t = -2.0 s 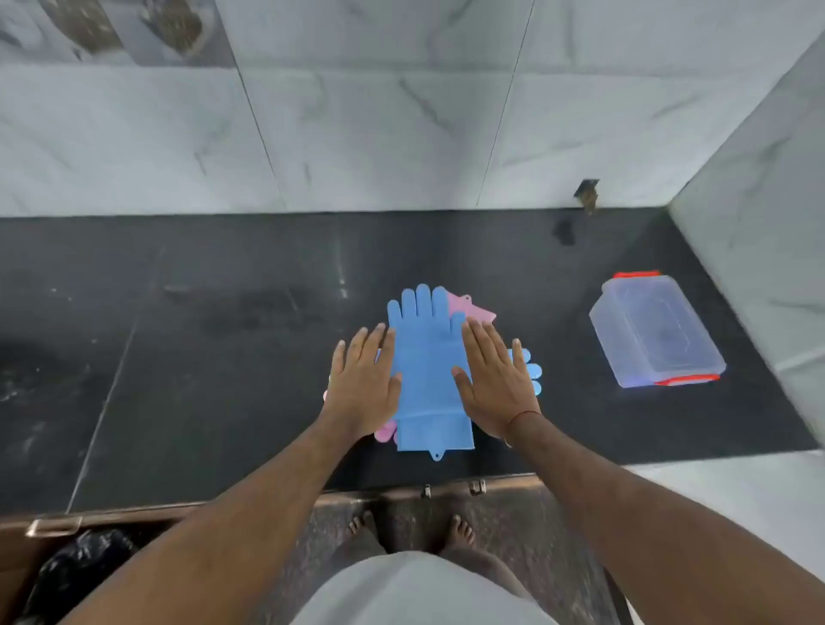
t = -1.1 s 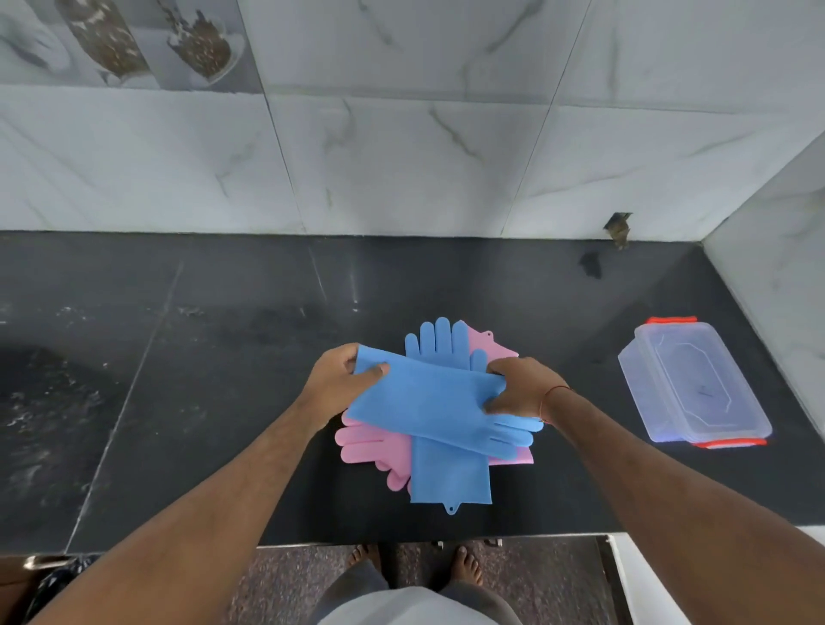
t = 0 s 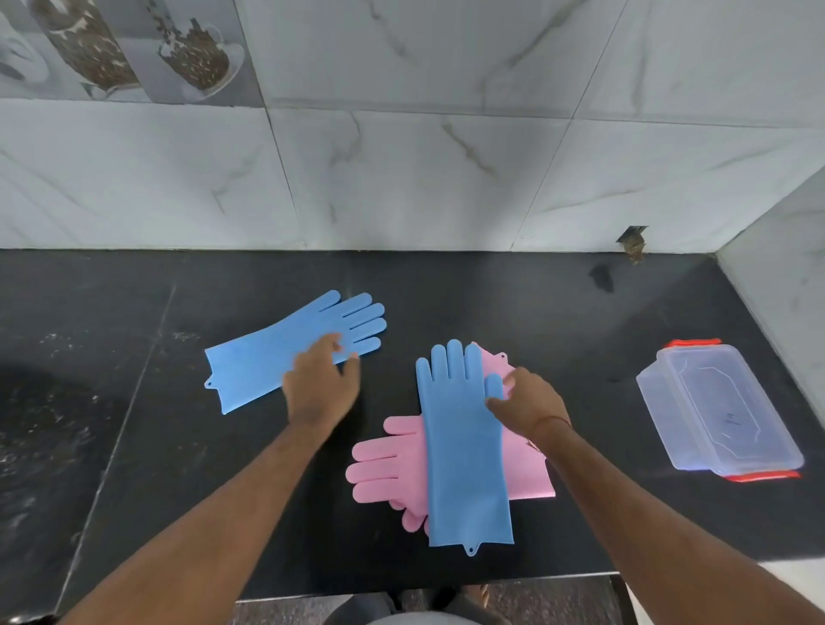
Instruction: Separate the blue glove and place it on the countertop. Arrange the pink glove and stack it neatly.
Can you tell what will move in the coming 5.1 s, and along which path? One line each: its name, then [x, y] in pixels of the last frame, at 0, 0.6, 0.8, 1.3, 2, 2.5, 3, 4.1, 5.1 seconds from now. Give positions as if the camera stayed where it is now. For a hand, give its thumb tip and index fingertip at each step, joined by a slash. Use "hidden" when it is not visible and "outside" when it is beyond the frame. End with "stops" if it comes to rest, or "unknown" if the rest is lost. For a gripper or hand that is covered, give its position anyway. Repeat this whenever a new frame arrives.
blue silicone glove: [463, 445] [449, 435] [416, 415] [302, 343] [294, 354] stops
pink silicone glove: [419, 465] [419, 465] [419, 465] [419, 465] [448, 459] [455, 444] [482, 368] [441, 444] [546, 422]
pink silicone glove: [495, 370] [495, 370] [495, 370] [495, 370] [495, 370] [495, 370] [495, 370] [487, 397] [653, 390]
left hand: [352, 354]/[335, 338] [438, 386]/[438, 380] [403, 347]/[410, 340] [284, 302]/[291, 296] [401, 467]/[389, 428] [393, 422]/[390, 412] [432, 343]/[423, 341] [387, 358]/[413, 372] [511, 336]/[525, 360]
right hand: [492, 400]/[506, 387] [477, 452]/[497, 430] [453, 432]/[464, 411] [476, 431]/[471, 419] [495, 454]/[498, 415] [529, 441]/[529, 441] [563, 432]/[550, 413] [477, 423]/[479, 418] [664, 370]/[661, 374]

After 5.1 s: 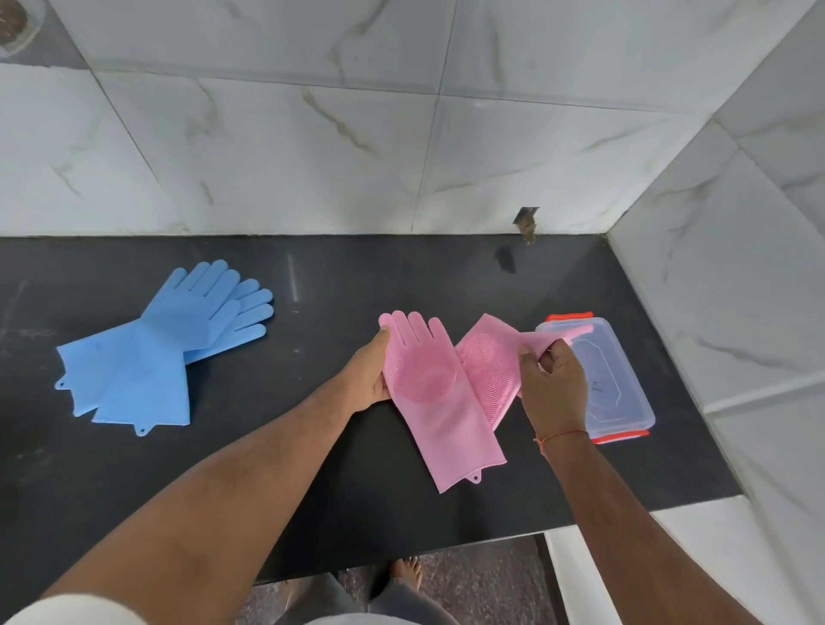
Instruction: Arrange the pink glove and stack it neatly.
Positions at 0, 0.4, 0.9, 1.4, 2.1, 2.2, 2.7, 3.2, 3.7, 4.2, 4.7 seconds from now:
pink silicone glove: [494, 361] [539, 357] [456, 357] [372, 386] [342, 420] [338, 426] [315, 443] [310, 377] [318, 385] [323, 408] [327, 417]
left hand: [392, 317]/[413, 341] [415, 313]/[421, 342] [404, 342]/[433, 400] [327, 337]/[371, 339] [297, 375]/[349, 367] [293, 389]/[339, 376] [300, 409]/[297, 392] [305, 354]/[290, 327] [329, 395]/[303, 344] [351, 422]/[340, 375] [353, 425]/[343, 378]
right hand: [525, 342]/[523, 346] [569, 343]/[569, 345] [492, 339]/[487, 331] [409, 441]/[390, 427] [317, 405]/[322, 379] [333, 395]/[334, 372] [337, 365]/[334, 354] [328, 380]/[350, 342] [355, 430]/[376, 390] [374, 463]/[385, 424] [425, 397]/[429, 359]

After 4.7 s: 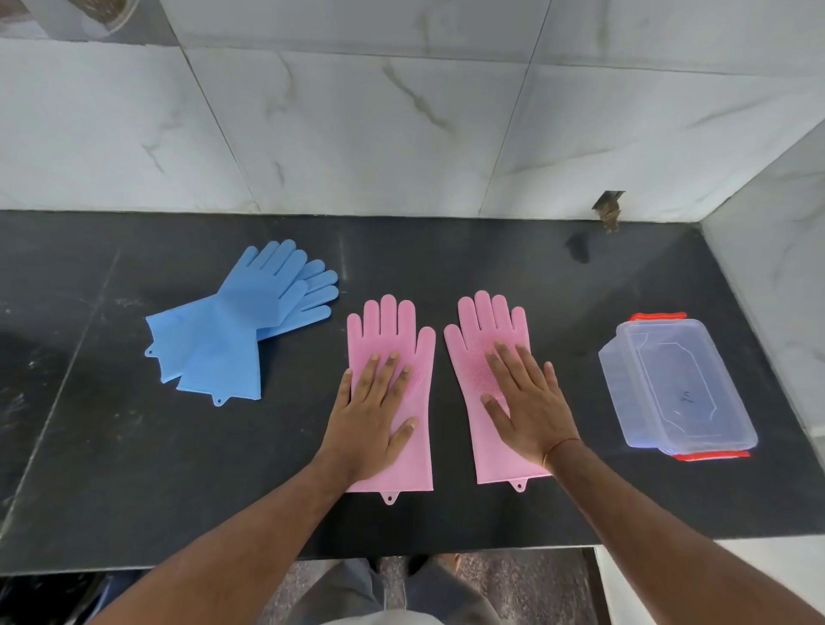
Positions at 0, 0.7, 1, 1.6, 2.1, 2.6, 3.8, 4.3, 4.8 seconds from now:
pink silicone glove: [498, 389] [489, 397] [487, 402] [486, 401] [491, 401] [489, 402] [399, 392] [399, 399] [398, 400]
pink silicone glove: [391, 397] [391, 397] [391, 397] [391, 397] [391, 397] [391, 397] [391, 397] [384, 417] [382, 419]
left hand: [413, 413]/[404, 365] [413, 416]/[402, 365] [415, 417]/[403, 366] [416, 422]/[403, 369] [485, 390]/[462, 357] [466, 365]/[467, 358] [361, 343]/[358, 333] [365, 450]/[349, 424] [370, 461]/[363, 454]
right hand: [488, 391]/[494, 352] [468, 409]/[477, 367] [465, 415]/[476, 372] [463, 408]/[473, 366] [516, 381]/[531, 371] [508, 387]/[508, 378] [421, 374]/[428, 345] [429, 437]/[450, 407] [427, 438]/[432, 400]

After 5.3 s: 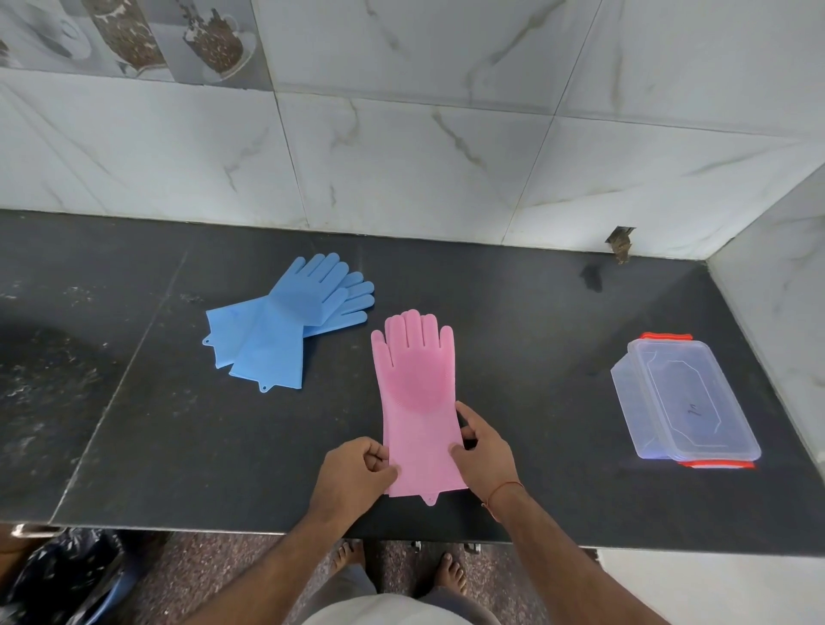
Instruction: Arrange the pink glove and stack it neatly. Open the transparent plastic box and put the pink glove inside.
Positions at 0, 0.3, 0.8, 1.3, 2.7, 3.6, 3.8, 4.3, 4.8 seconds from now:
pink silicone glove: [420, 406] [421, 404] [421, 399] [419, 457] [417, 407] [408, 415] stops
pink silicone glove: [418, 410] [419, 408] [419, 403] [417, 459] [417, 413] stops
clear plastic box with red latches: [679, 401] [679, 401] [679, 401] [679, 401] [679, 401] [679, 401] [679, 401] [673, 402] [631, 398]
clear plastic box lid: [692, 399] [692, 399] [692, 399] [692, 399] [692, 399] [692, 399] [692, 399] [684, 397] [637, 392]
left hand: [395, 463]/[386, 458] [410, 501]/[404, 448] [377, 479]/[392, 466] [385, 542]/[396, 527] [413, 404]/[423, 363] [452, 407]/[459, 373] [515, 405]/[524, 375] [668, 392]/[635, 385] [643, 420]/[620, 420]
right hand: [455, 438]/[455, 403] [448, 472]/[442, 438] [457, 486]/[449, 467] [461, 549]/[456, 541] [420, 400]/[423, 360] [472, 404]/[483, 370] [540, 401]/[555, 371] [716, 398]/[742, 378] [664, 378]/[656, 354]

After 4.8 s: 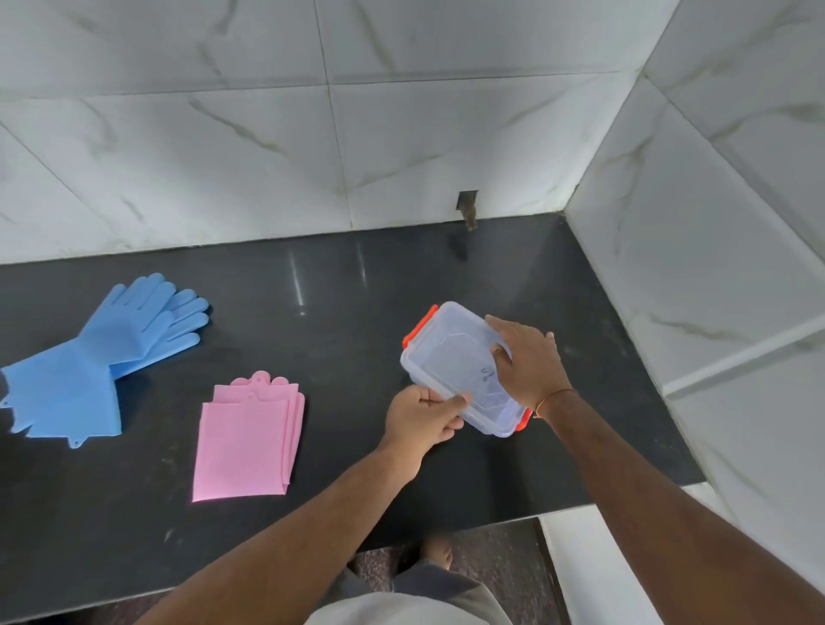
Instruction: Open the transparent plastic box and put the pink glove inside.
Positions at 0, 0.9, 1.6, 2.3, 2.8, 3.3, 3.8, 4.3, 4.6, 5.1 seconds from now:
clear plastic box with red latches: [469, 371] [420, 375] [410, 380] [416, 381] [441, 380] stops
clear plastic box lid: [469, 366] [420, 370] [409, 376] [416, 377] [441, 375] stops
left hand: [467, 396]/[452, 399] [366, 342]/[357, 364] [334, 357]/[352, 380] [373, 393]/[362, 388] [409, 375]/[393, 372] [413, 379]/[406, 382] [413, 385]/[401, 385] [411, 384]/[405, 390] [421, 389]/[405, 393] [419, 382]/[400, 380]
right hand: [496, 345]/[490, 321] [483, 344]/[482, 340] [483, 361]/[467, 375] [455, 346]/[449, 333] [487, 378]/[490, 378] [483, 385]/[493, 380] [483, 391]/[494, 386] stops

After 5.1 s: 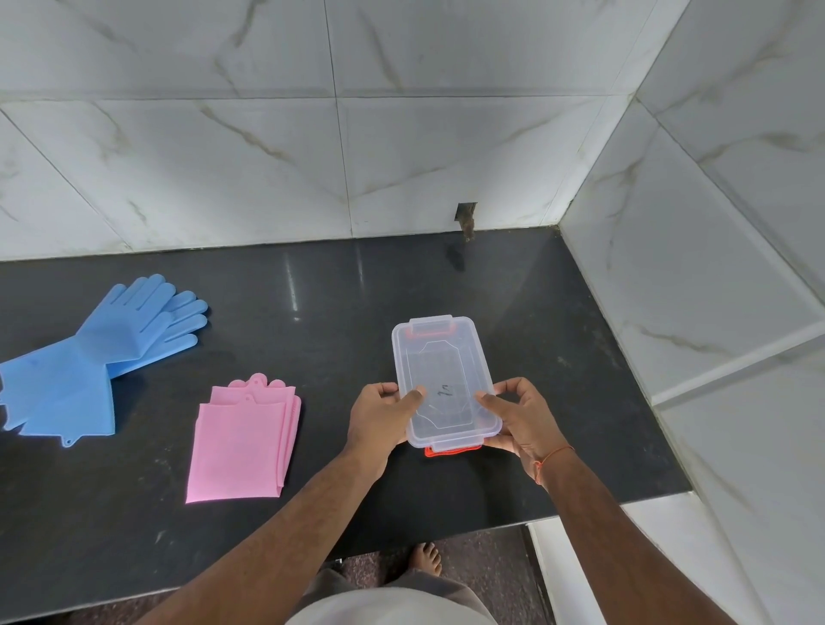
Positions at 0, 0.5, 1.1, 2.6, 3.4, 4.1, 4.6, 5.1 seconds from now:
clear plastic box lid: [446, 381] [445, 380] [445, 377] [444, 394] [439, 389] [456, 363] [566, 342] [568, 374]
left hand: [418, 387]/[399, 385] [417, 384]/[401, 387] [448, 454]/[421, 371] [409, 392]/[399, 394] [409, 382]/[401, 392] [418, 369]/[425, 387] [444, 364]/[430, 332] [399, 392]/[386, 350]
right hand: [476, 397]/[490, 391] [476, 395]/[487, 389] [466, 455]/[484, 395] [477, 413]/[487, 402] [467, 407]/[480, 403] [491, 367]/[496, 369] [603, 333]/[609, 326] [548, 415]/[551, 387]

